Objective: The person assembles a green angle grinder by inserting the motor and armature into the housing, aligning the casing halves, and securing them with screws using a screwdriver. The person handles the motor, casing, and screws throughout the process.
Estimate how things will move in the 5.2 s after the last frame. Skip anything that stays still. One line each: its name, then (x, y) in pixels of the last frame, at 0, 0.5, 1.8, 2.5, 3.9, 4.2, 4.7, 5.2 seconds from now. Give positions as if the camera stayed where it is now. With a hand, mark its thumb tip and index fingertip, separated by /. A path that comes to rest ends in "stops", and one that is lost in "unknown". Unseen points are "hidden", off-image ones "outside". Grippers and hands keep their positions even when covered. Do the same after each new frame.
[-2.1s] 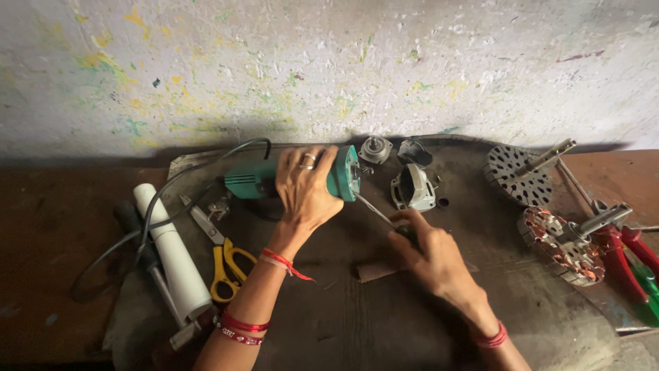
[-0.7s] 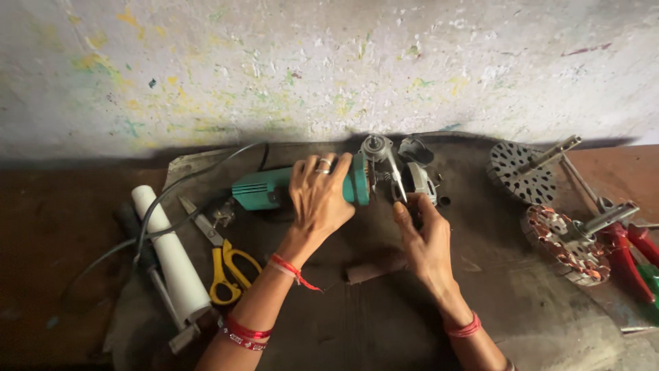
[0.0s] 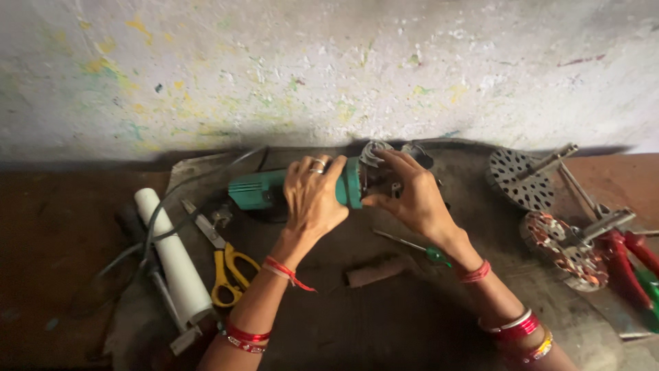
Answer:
silver metal gear housing: hidden hidden (431, 197) (455, 192) stops
right hand: (368, 203)/(379, 149) (376, 201)/(369, 159) (437, 211)/(427, 166) (458, 161)/(461, 136) (380, 189)/(377, 158) (370, 197)/(371, 167) (366, 199)/(368, 167) (398, 197)/(397, 190)

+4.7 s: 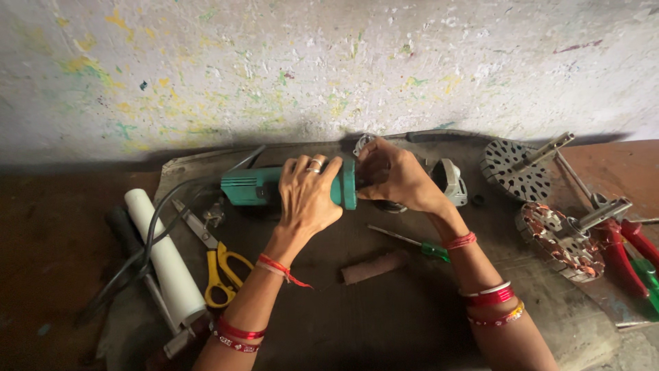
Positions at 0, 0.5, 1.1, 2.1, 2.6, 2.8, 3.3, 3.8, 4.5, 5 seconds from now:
green-handled screwdriver: (424, 247) (424, 247) (413, 221) (404, 210) (413, 226) (407, 227) (401, 217) (402, 225) (400, 221) (408, 216)
left hand: (332, 194)/(338, 162) (332, 194)/(338, 161) (332, 191)/(337, 158) (334, 192)/(339, 160) (327, 192)/(335, 158) (327, 191)/(334, 158) (325, 190)/(332, 155) (327, 189)/(333, 154) (329, 184)/(329, 148) (323, 190)/(336, 150)
right hand: (360, 196)/(362, 163) (392, 193)/(392, 186) (407, 219)/(401, 209) (402, 195)/(396, 207) (397, 219)/(395, 221) (389, 221)/(391, 221) (389, 208)/(388, 208) (384, 214)/(384, 212) (390, 211)/(389, 208) (398, 210)/(397, 209)

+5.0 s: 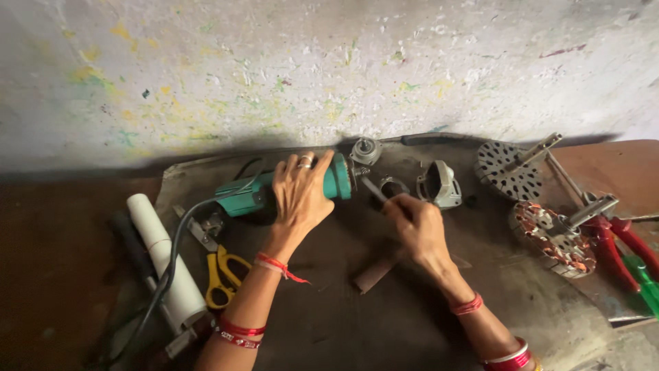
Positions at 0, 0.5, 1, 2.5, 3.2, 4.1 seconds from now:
green-handled screwdriver: (399, 213) (402, 234) stops
black plastic baffle ring: (392, 191) (392, 191) (392, 191) (392, 191) (384, 177) (367, 183)
left hand: (317, 190)/(328, 150) (318, 193)/(330, 153) (319, 195)/(330, 156) (313, 195)/(320, 168) stops
right hand: (390, 207)/(389, 207) (371, 196)/(379, 157) (364, 204)/(350, 153) (392, 198)/(385, 149) (376, 179)/(376, 160) (369, 171)/(364, 169)

